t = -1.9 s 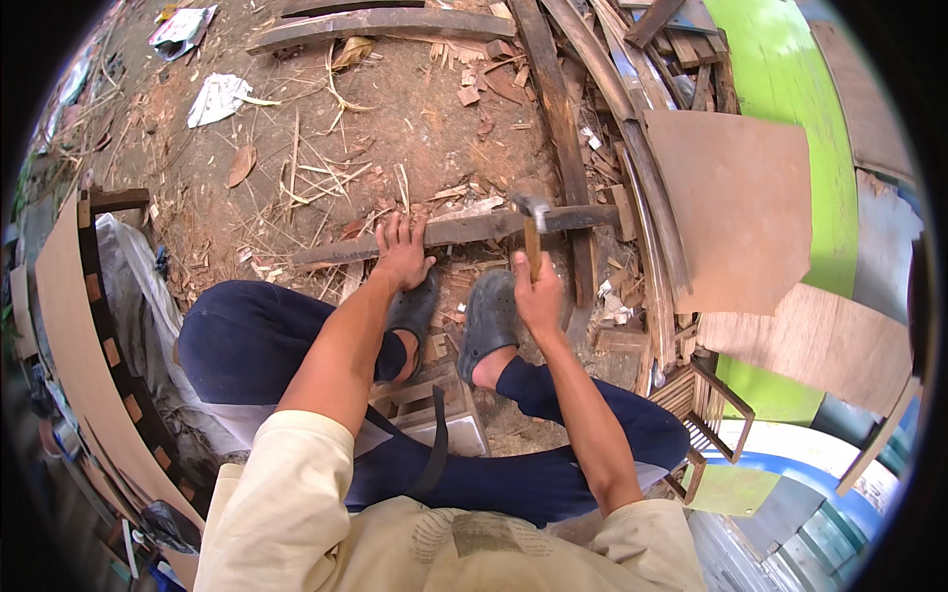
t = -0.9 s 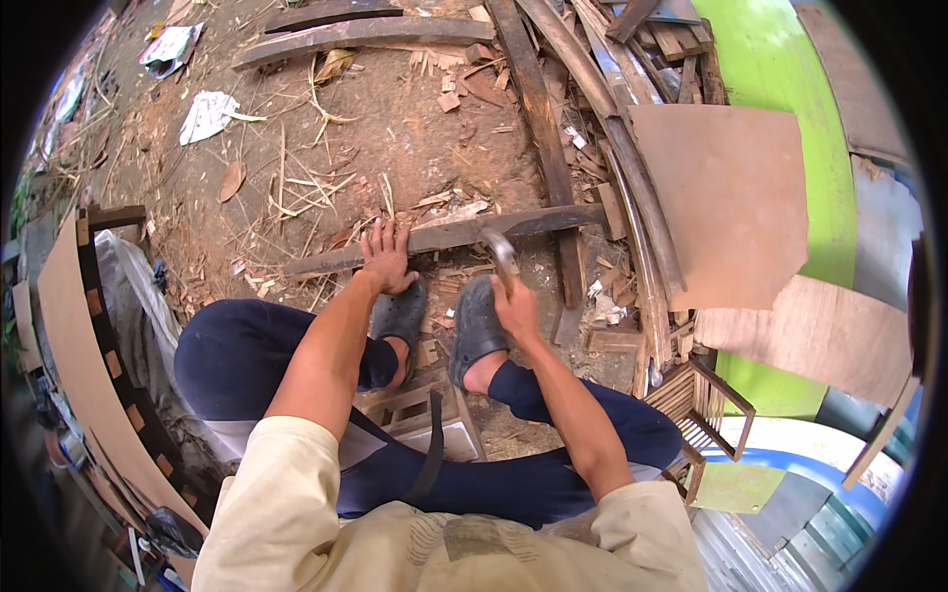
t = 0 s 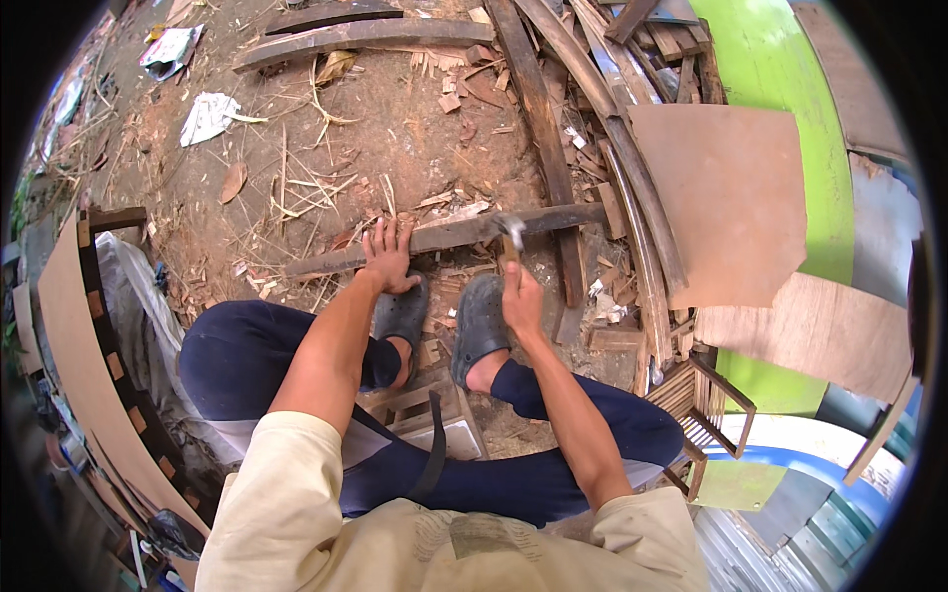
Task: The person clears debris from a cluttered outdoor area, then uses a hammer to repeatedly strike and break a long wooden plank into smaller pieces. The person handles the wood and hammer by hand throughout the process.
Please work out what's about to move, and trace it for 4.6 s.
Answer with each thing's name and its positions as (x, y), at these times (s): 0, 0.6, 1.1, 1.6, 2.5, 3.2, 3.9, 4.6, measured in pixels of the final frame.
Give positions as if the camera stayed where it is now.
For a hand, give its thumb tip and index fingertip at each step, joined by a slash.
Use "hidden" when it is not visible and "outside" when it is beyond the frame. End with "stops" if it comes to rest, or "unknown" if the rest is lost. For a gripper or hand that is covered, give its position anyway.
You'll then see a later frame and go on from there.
small hammer with orange-brown handle: (511, 247) (498, 250) (505, 256) (546, 301) (443, 167) (573, 203) (592, 279) (599, 320)
long weathered wooden plank: (449, 235) (458, 237) (466, 238) (460, 243) (439, 320) (440, 259) (479, 240) (468, 230)
right hand: (507, 265)/(506, 282) (505, 264)/(507, 280) (505, 265)/(506, 278) (552, 321)/(579, 334) (462, 206)/(505, 201) (581, 247)/(603, 252) (624, 354)/(624, 352) (604, 331)/(603, 326)

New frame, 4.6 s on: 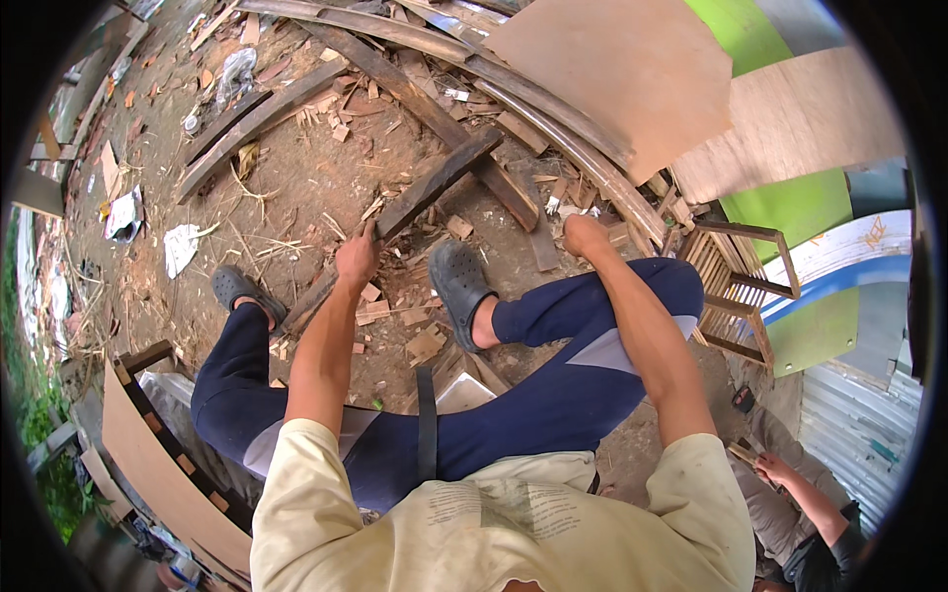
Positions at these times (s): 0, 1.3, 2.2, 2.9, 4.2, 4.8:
small hammer with orange-brown handle: (563, 229) (505, 208) (448, 187) (429, 194) hidden hidden
large claw hammer with pale handle: hidden hidden hidden hidden (640, 311) (554, 194)
long weathered wooden plank: (394, 218) (375, 220) (349, 227) (380, 178) stops
left hand: (380, 244)/(369, 220) (349, 265)/(343, 243) (341, 286)/(331, 277) (277, 228)/(352, 190) (511, 310)/(489, 297) (574, 207)/(551, 197)
right hand: (572, 236)/(571, 233) (502, 217)/(506, 204) (446, 201)/(451, 184) (427, 203)/(428, 187) (601, 305)/(612, 305) (580, 173)/(571, 193)

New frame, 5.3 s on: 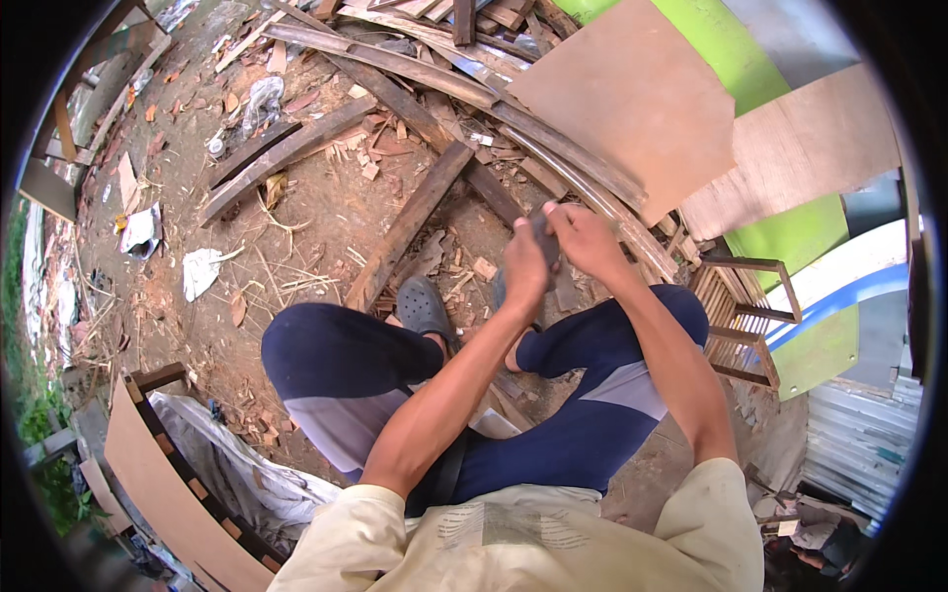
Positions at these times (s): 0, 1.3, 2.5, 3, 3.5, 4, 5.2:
large claw hammer with pale handle: (544, 237) (432, 182) (582, 236) (538, 203) (536, 144) (516, 135) (520, 182)
long weathered wooden plank: (406, 226) (406, 226) (409, 264) stops
left hand: (523, 219)/(548, 238) (418, 330)/(401, 319) (412, 285)/(393, 265) (424, 276)/(400, 262) (426, 280)/(403, 266) stops
right hand: (544, 208)/(553, 226) (471, 196)/(479, 174) (583, 257)/(593, 246) (523, 225)/(536, 221) (470, 168)/(478, 171) (463, 162)/(478, 164) (479, 190)/(486, 193)

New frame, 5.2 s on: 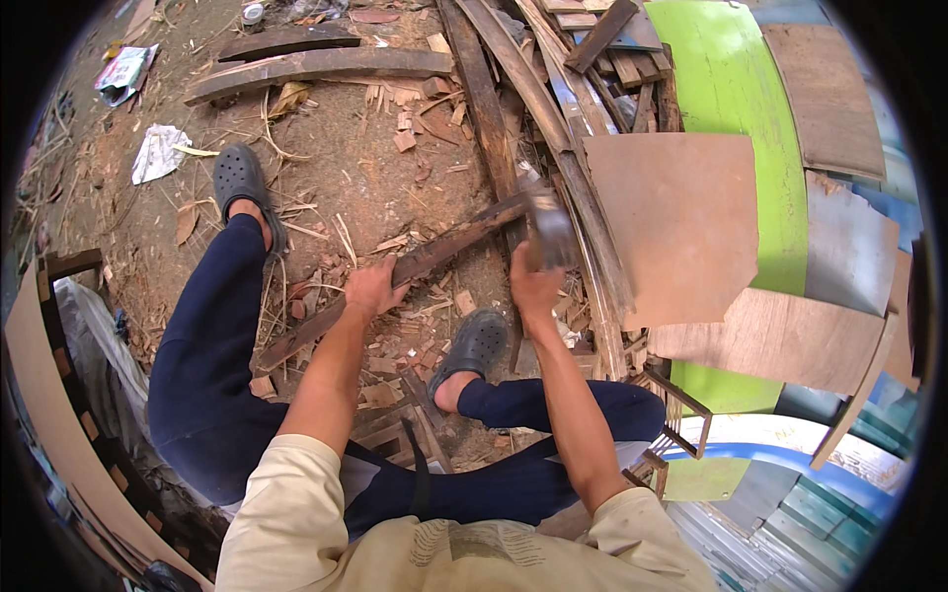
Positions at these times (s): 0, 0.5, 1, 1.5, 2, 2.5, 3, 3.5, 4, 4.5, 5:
large claw hammer with pale handle: (544, 240) (558, 237) (558, 242) (539, 243) (547, 328) (559, 300) (575, 296) (575, 301) (566, 306) (557, 302) (563, 311)
long weathered wooden plank: (397, 271) (399, 270) (398, 270) (395, 271) (400, 271) (409, 273) (416, 268) (411, 272) (415, 279) (396, 293) (405, 283)
left hand: (406, 288)/(391, 260) (404, 287)/(391, 258) (403, 286)/(389, 256) (404, 286)/(390, 253) (406, 282)/(391, 246) (386, 295)/(375, 265) (394, 290)/(374, 277) (386, 284)/(372, 265) (382, 297)/(390, 260) (398, 305)/(411, 257) (389, 300)/(400, 261)
right hand: (520, 247)/(523, 251) (527, 239)/(528, 250) (526, 243)/(530, 244) (516, 256)/(520, 257) (551, 356)/(566, 351) (554, 326)/(567, 326) (566, 321)/(579, 325) (566, 326)/(578, 329) (561, 331)/(575, 326) (554, 329)/(570, 329) (556, 336)/(574, 337)

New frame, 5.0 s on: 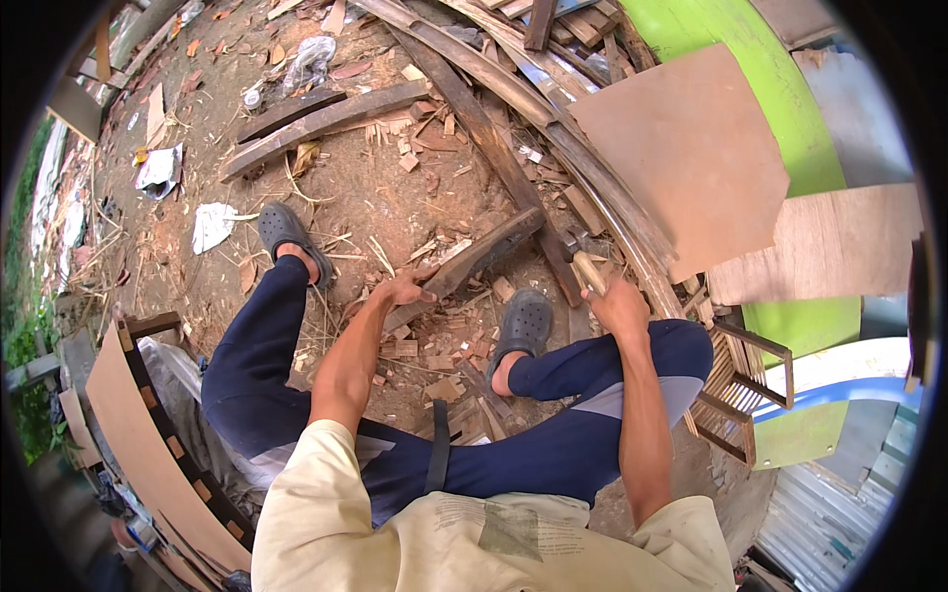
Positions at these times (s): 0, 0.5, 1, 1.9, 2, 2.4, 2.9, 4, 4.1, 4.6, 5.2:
large claw hammer with pale handle: (587, 269) (585, 273) (556, 278) (554, 278) (552, 282) (545, 282) (593, 270) (539, 281) (530, 280) (528, 269) (518, 241)
short dark plank with jagged end: (290, 112) (290, 112) (290, 112) (291, 105) (295, 83) (317, 96) (452, 285) (484, 255) (485, 253) (486, 244) (478, 246)
left hand: (433, 301)/(438, 265) (430, 305)/(423, 278) (408, 242)/(392, 238) (310, 97)/(305, 78) (307, 85)/(295, 65) (296, 79)/(277, 79) (431, 230)/(383, 248) (474, 221)/(456, 230) (486, 231)/(473, 230) (479, 224)/(464, 225) (464, 226)/(456, 233)
right hand: (584, 294)/(606, 293) (576, 295)/(599, 293) (557, 304)/(582, 299) (555, 294)/(579, 295) (552, 300)/(578, 301) (547, 311)/(571, 307) (580, 290)/(593, 315) (541, 307)/(556, 296) (542, 312)/(554, 295) (534, 285)/(556, 267) (526, 247)/(547, 237)

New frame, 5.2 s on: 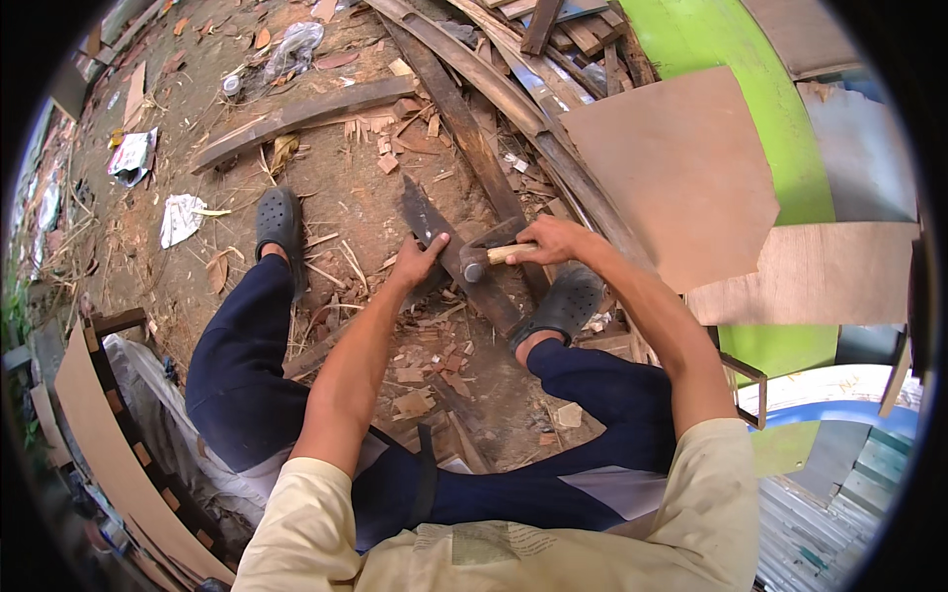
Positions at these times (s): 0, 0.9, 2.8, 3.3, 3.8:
large claw hammer with pale handle: (501, 256) (502, 253) (523, 246) (512, 250) (493, 261)
long weathered wooden plank: (415, 293) (415, 293) (385, 313) (399, 302) (402, 305)
left hand: (443, 234)/(434, 241) (457, 230)/(435, 237) (426, 313)/(401, 286) (417, 316)/(400, 289) (415, 317)/(393, 290)
right hand: (509, 264)/(531, 253) (508, 258)/(543, 242) (525, 247)/(575, 244) (513, 251)/(567, 235) (491, 263)/(541, 245)

